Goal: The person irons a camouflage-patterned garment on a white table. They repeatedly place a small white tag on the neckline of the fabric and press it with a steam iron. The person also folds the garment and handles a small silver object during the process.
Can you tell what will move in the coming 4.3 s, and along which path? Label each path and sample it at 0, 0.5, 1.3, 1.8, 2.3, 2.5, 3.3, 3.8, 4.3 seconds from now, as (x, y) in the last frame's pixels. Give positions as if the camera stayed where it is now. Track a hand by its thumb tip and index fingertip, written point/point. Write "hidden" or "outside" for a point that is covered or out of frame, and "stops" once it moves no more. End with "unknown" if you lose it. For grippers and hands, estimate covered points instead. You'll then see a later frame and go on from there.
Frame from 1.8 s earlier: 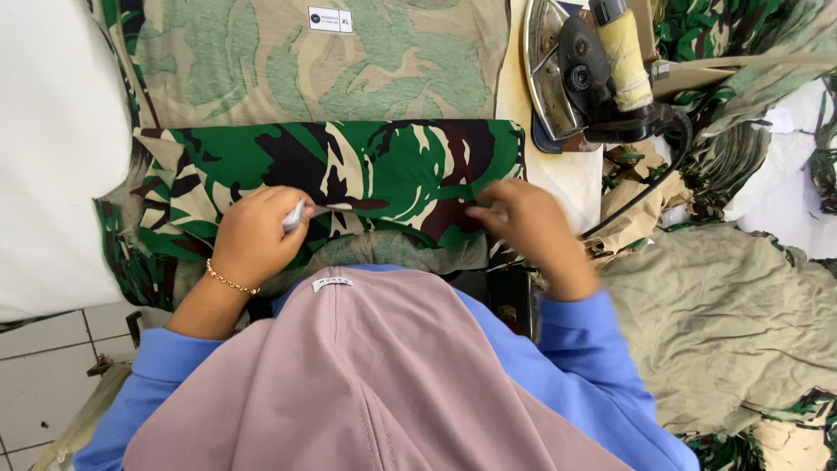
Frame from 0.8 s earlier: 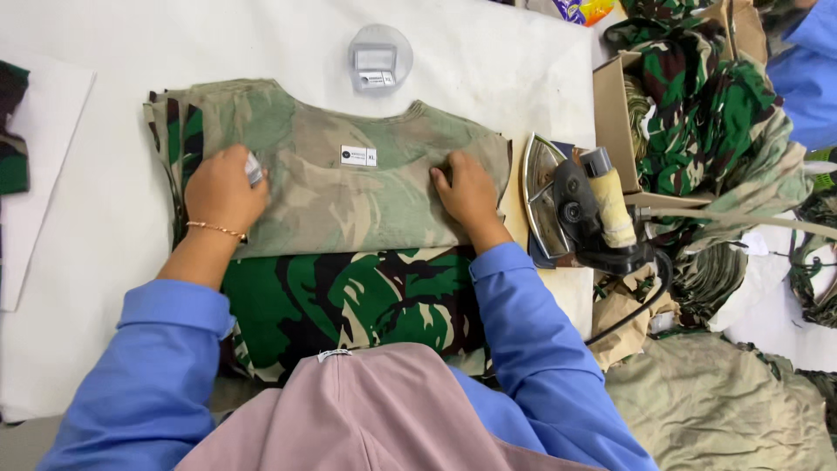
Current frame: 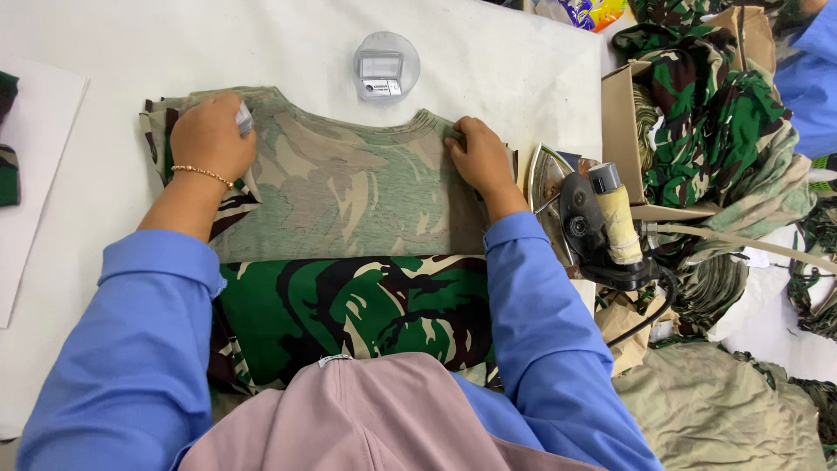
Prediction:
stack of white tags: (243, 119) (253, 144) (247, 107) (262, 116) (255, 100) (246, 180) (305, 182) (297, 178) (315, 303)
left hand: (250, 133)/(235, 125) (266, 156)/(264, 136) (249, 87)/(242, 96) (285, 142)/(258, 122) (269, 121)/(242, 100) (268, 191)/(232, 174) (292, 182)/(302, 158) (291, 189)/(302, 160) (307, 289)/(338, 279)
right hand: (450, 141)/(456, 133) (403, 176)/(404, 147) (482, 139)/(478, 122) (431, 154)/(431, 132) (339, 194)/(325, 155) (319, 212)/(310, 165) (344, 220)/(330, 181) (425, 173)/(422, 140) (318, 330)/(319, 303)

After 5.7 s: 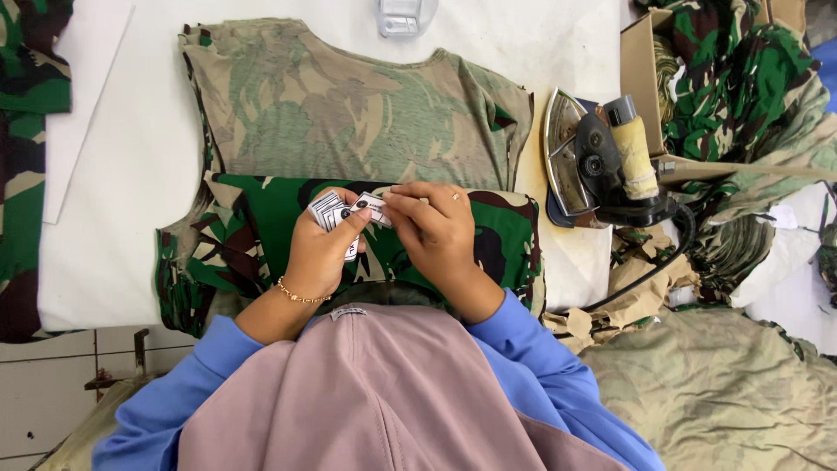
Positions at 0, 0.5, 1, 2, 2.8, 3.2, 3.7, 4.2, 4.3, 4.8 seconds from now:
stack of white tags: (331, 217) (326, 216) (326, 213) (316, 206) (282, 124) (344, 90) (349, 95) (299, 76) (271, 76) (199, 186)
white size tag: (374, 209) (373, 203) (369, 208) (379, 193) (390, 129) (376, 101) stops
left hand: (366, 211)/(358, 205) (365, 208)/(355, 201) (365, 208)/(354, 198) (323, 197)/(317, 191) (303, 111)/(296, 108) (360, 109)/(352, 80) (360, 111)/(358, 82) (327, 88)/(317, 57) (305, 88)/(294, 59) (234, 182)/(224, 163)
right hand: (387, 204)/(386, 196) (391, 205)/(396, 191) (388, 213)/(394, 203) (400, 197)/(398, 190) (398, 122)/(401, 116) (388, 113)/(392, 89) (391, 110)/(392, 86) (446, 114)/(451, 105) (505, 110)/(512, 92) (613, 128)/(626, 126)

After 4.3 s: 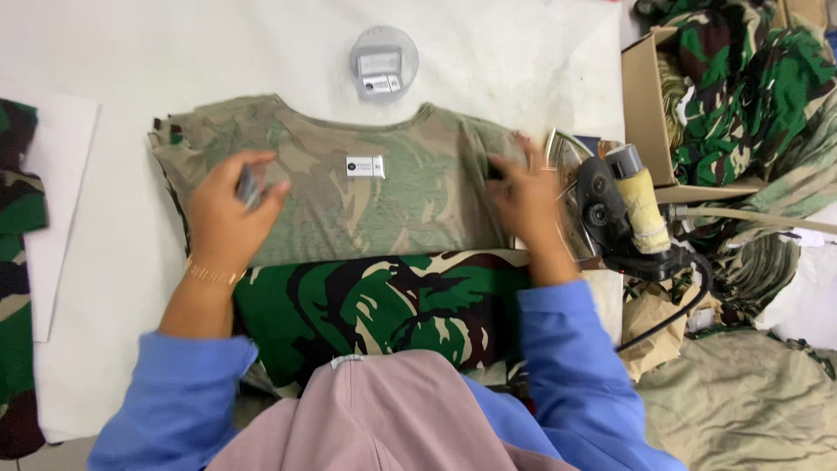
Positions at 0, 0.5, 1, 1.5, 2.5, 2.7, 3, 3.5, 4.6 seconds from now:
steam iron: (605, 205) (610, 213) (390, 177) (497, 196) (609, 209) stops
stack of white tags: (249, 187) (186, 308) (184, 338) (185, 342) (348, 344) (337, 347) (353, 354) (289, 362) (246, 114)
camouflage shirt panel: hidden hidden hidden hidden (423, 315) (423, 315) (397, 310) (386, 319) (359, 202)
left hand: (286, 191)/(272, 165) (222, 296)/(210, 277) (222, 323)/(213, 302) (223, 328)/(213, 308) (364, 348)/(363, 324) (353, 351)/(356, 329) (371, 364)/(362, 342) (287, 378)/(285, 370) (247, 126)/(238, 118)
right hand: (499, 180)/(506, 162) (617, 194)/(630, 187) (350, 159)/(384, 146) (486, 148)/(511, 150) (421, 350)/(419, 324) (387, 366)/(392, 338) (388, 348)/(390, 343) (477, 348)/(469, 332) (448, 124)/(455, 121)

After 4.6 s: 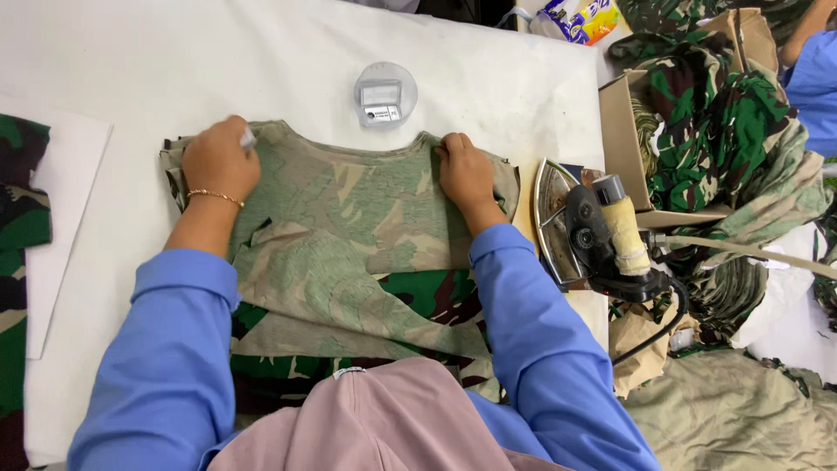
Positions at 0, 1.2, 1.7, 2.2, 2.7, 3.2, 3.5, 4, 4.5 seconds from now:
steam iron: (592, 230) (592, 230) (592, 230) (592, 230) (592, 230) (592, 230) (592, 230) (585, 229) (417, 211)
stack of white tags: (247, 137) (323, 190) (298, 271) (283, 228) (339, 195) (338, 197) (341, 198) (207, 250) (185, 348)
white size tag: hidden hidden (326, 284) (372, 221) (364, 191) stops
left hand: (247, 149)/(239, 141) (317, 196)/(330, 166) (312, 255)/(322, 242) (308, 233)/(311, 226) (351, 205)/(347, 179) (352, 207)/(348, 181) (350, 208)/(348, 182) (249, 248)/(236, 219) (227, 353)/(227, 318)
right hand: (440, 150)/(446, 148) (420, 197)/(424, 159) (328, 302)/(353, 273) (382, 219)/(386, 211) (376, 206)/(379, 182) (375, 203)/(378, 183) (374, 205)/(379, 184) (576, 194)/(601, 182) (385, 205)/(403, 170)

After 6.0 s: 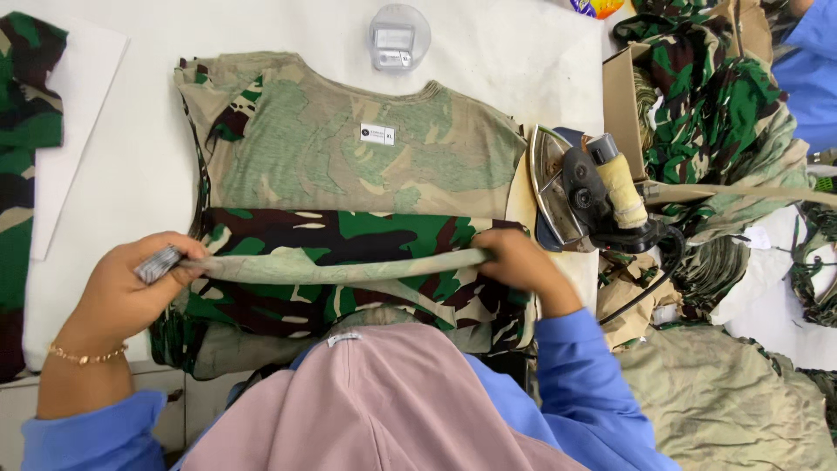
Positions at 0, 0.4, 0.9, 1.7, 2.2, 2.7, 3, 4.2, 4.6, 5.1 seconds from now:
stack of white tags: (158, 264) (226, 76) (225, 71) (332, 123) (332, 126) (311, 217) (305, 237) (348, 130) stops
white size tag: hidden hidden hidden hidden hidden (332, 237) (328, 251) (380, 135) stops
camouflage shirt panel: (347, 259) (352, 153) (349, 160) (354, 154) stops
left hand: (199, 259)/(204, 258) (229, 85)/(222, 82) (244, 69)/(227, 67) (319, 127)/(337, 102) (323, 136)/(338, 104) (324, 223)/(332, 187) (322, 245)/(326, 202) (362, 145)/(358, 118) stops
right hand: (481, 266)/(473, 253) (471, 126)/(467, 116) (457, 89)/(463, 86) (372, 144)/(373, 104) (430, 160)/(438, 121) (340, 249)/(360, 227) (338, 262)/(355, 251) (389, 145)/(394, 125) (387, 144)/(388, 121) (392, 143)/(400, 116)

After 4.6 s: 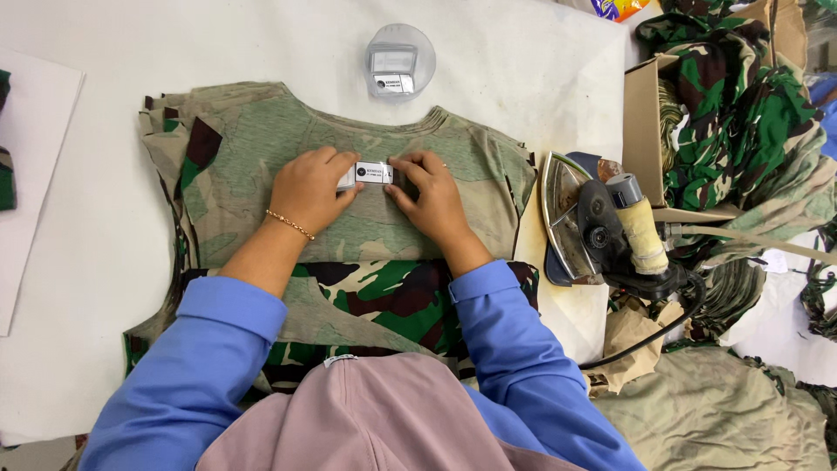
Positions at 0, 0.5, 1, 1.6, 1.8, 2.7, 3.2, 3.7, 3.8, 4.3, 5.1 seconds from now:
steam iron: (602, 226) (602, 226) (604, 223) (378, 181) (432, 205) (608, 229) stops
stack of white tags: (347, 177) (347, 178) (224, 276) (241, 359) (219, 363) (278, 307) (231, 284) (261, 128) (259, 131) (279, 90) (224, 109)
camouflage shirt panel: (360, 306) (360, 306) (360, 306) (360, 306) (360, 306) (364, 301) (370, 280) (354, 198) (353, 200) (367, 184) (355, 180)
left hand: (355, 188)/(355, 159) (354, 190)/(354, 157) (252, 269)/(246, 244) (267, 347)/(267, 327) (232, 351)/(244, 331) (298, 313)/(286, 298) (262, 281)/(256, 275) (273, 133)/(259, 128) (272, 135)/(259, 130) (270, 94)/(264, 83) (224, 115)/(226, 110)
right hand: (387, 187)/(390, 161) (393, 188)/(402, 158) (597, 216)/(621, 200) (342, 167)/(381, 133) (398, 194)/(436, 174) (418, 373)/(422, 327) (489, 336)/(487, 320) (442, 202)/(438, 187) (438, 206)/(438, 196) (477, 121)/(480, 117) (400, 174)/(401, 125)

